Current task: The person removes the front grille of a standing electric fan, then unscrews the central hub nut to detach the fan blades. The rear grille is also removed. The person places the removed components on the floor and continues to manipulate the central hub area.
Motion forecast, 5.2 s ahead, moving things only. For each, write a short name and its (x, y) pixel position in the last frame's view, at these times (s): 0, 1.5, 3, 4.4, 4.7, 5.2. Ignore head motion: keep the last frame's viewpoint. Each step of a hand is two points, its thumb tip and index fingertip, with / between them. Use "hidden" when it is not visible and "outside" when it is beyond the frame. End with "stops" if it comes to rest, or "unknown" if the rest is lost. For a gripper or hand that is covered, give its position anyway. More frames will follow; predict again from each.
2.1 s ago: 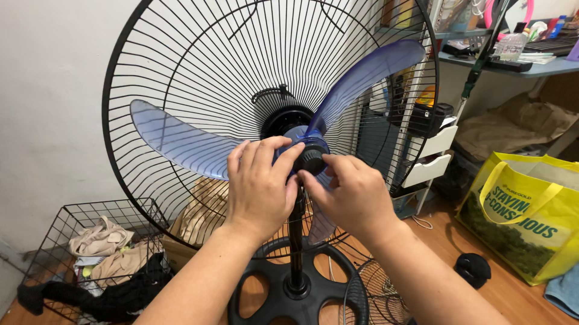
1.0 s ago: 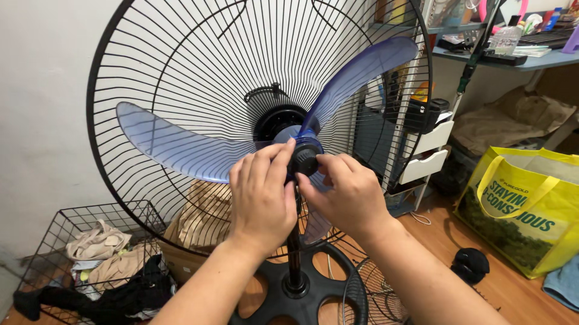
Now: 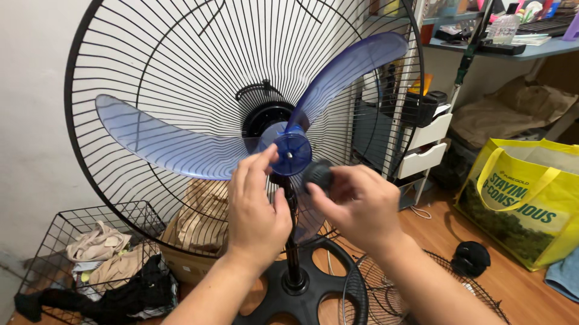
black blade cap nut: (318, 175) (427, 314) hidden outside hidden hidden
translucent blue fan blade: (289, 150) (289, 150) (280, 157) (489, 317) (440, 317) (429, 315)
left hand: (279, 190)/(271, 148) outside/(404, 299) (275, 170)/(262, 132) outside outside outside/(418, 315)
right hand: (313, 185)/(329, 171) (425, 321)/(430, 307) (290, 169)/(292, 149) outside/(505, 318) (455, 321)/(454, 324) (433, 314)/(434, 319)

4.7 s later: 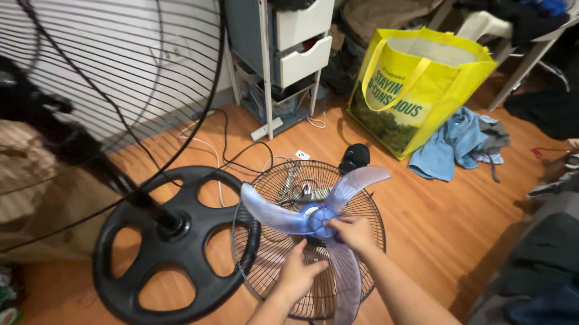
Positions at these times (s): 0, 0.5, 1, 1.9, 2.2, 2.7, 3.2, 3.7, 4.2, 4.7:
translucent blue fan blade: (320, 221) (316, 221) (313, 219) (314, 221) (309, 226) (182, 225) stops
black rear fan grille with handle: (77, 81) (77, 81) (77, 81) (77, 81) (77, 81) (77, 81) (77, 81) (77, 81) (3, 2) outside
left hand: (326, 262)/(306, 239) (319, 247)/(304, 224) (317, 246)/(304, 222) (302, 256)/(290, 232) (277, 238)/(266, 211) outside outside unknown
right hand: (331, 223)/(332, 225) (318, 219)/(321, 223) (315, 217)/(321, 222) (313, 222)/(322, 225) (315, 211)/(331, 204) (107, 145)/(120, 130) outside outside outside outside

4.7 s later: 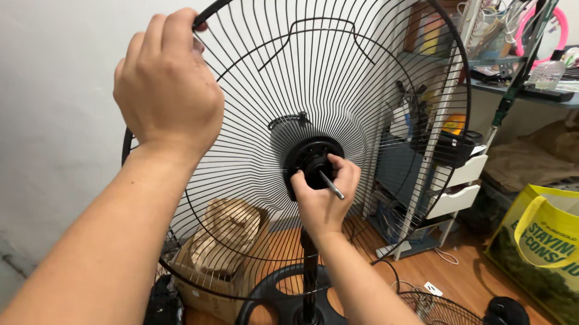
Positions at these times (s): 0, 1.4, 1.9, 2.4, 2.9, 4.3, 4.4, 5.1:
left hand: (190, 50)/(194, 29) (235, 102)/(238, 74) (306, 189)/(306, 159) (304, 190)/(299, 185) (301, 192)/(312, 153) (297, 196)/(303, 159) (300, 194)/(304, 163) (305, 195)/(308, 158)
right hand: (301, 174)/(330, 158) (312, 188)/(329, 157) (312, 189)/(328, 158) (330, 178)/(313, 154) (309, 187)/(330, 165) (306, 192)/(335, 164) (303, 191)/(332, 166) (310, 188)/(333, 158)

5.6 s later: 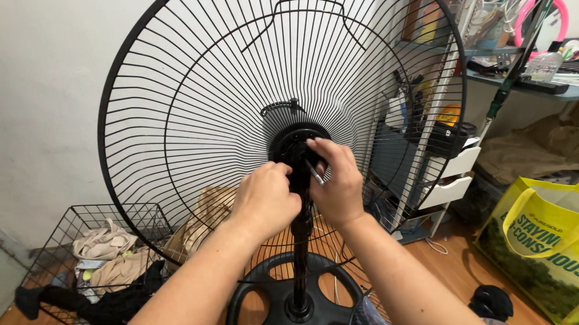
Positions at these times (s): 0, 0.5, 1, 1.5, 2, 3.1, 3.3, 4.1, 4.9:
left hand: (287, 194)/(286, 170) (288, 186)/(298, 142) (285, 187)/(296, 141) (279, 193)/(282, 163) (293, 183)/(303, 141) (284, 193)/(285, 152) (281, 196)/(284, 172) (292, 189)/(288, 151) (290, 192)/(285, 152)
right hand: (317, 165)/(317, 139) (292, 176)/(320, 149) (298, 182)/(327, 155) (294, 174)/(318, 140) (292, 176)/(324, 148) (296, 177)/(322, 143) (299, 181)/(316, 145) (300, 174)/(321, 142) (303, 178)/(323, 147)

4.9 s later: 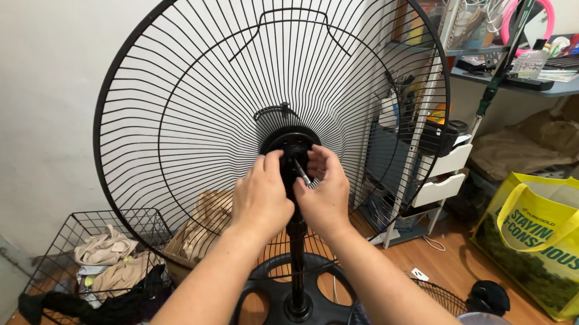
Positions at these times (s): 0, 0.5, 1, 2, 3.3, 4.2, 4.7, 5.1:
left hand: (283, 192)/(277, 154) (287, 183)/(295, 142) (279, 189)/(273, 163) (278, 194)/(273, 166) (274, 198)/(275, 152) (285, 190)/(279, 153) (283, 188)/(277, 148) (283, 195)/(276, 158)
right hand: (296, 179)/(314, 148) (289, 187)/(312, 162) (296, 174)/(303, 143) (298, 172)/(310, 141) (302, 175)/(307, 155) (315, 178)/(309, 153) (320, 177)/(317, 162) (315, 172)/(308, 151)

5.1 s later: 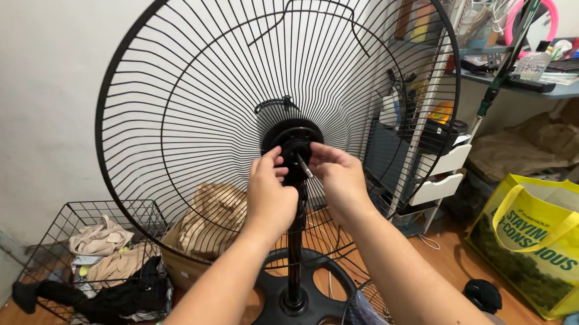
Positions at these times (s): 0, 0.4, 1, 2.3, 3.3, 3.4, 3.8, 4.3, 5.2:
black ring lock nut: (296, 154) (299, 155) (301, 154) (364, 233) outside outside hidden hidden hidden
black rear fan grille with handle: (290, 134) (291, 133) (294, 136) (292, 144) (304, 164) (305, 164) (302, 157) (289, 145) (298, 140)
left hand: (286, 189)/(280, 152) (293, 180)/(286, 160) (290, 163)/(286, 156) (295, 162)/(281, 150) (297, 171)/(281, 154) (299, 171)/(281, 153) (307, 170)/(280, 156) (302, 170)/(279, 158) (108, 183)/(69, 173)
right hand: (319, 167)/(312, 145) (317, 161)/(309, 138) (303, 167)/(311, 137) (357, 249)/(378, 222) outside outside outside/(435, 324) (346, 216)/(360, 199) (457, 169)/(441, 173)

